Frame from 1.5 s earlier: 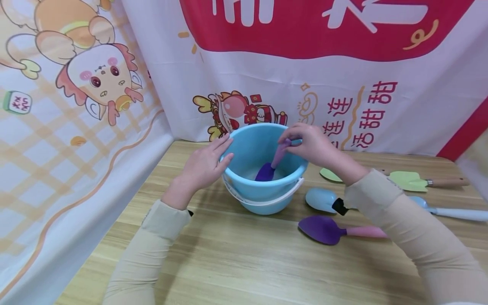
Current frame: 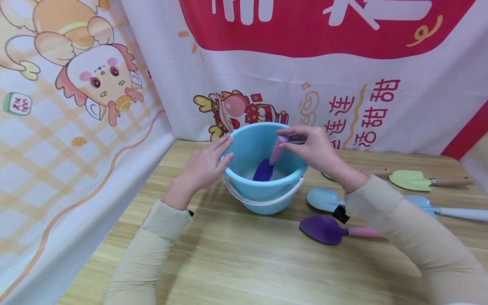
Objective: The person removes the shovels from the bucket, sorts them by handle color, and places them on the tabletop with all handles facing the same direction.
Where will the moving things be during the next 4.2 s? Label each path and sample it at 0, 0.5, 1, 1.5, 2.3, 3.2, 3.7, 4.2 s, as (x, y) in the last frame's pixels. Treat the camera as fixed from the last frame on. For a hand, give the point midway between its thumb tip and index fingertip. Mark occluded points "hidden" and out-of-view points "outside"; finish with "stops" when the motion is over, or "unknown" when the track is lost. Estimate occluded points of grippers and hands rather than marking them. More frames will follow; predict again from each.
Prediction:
purple shovel with pink handle: (271, 162) (274, 157) (279, 158) (291, 152) (310, 151) (344, 153) (360, 155) hidden
right hand: (276, 139) (284, 133) (295, 133) (316, 125) (345, 122) (394, 123) (416, 127) unknown

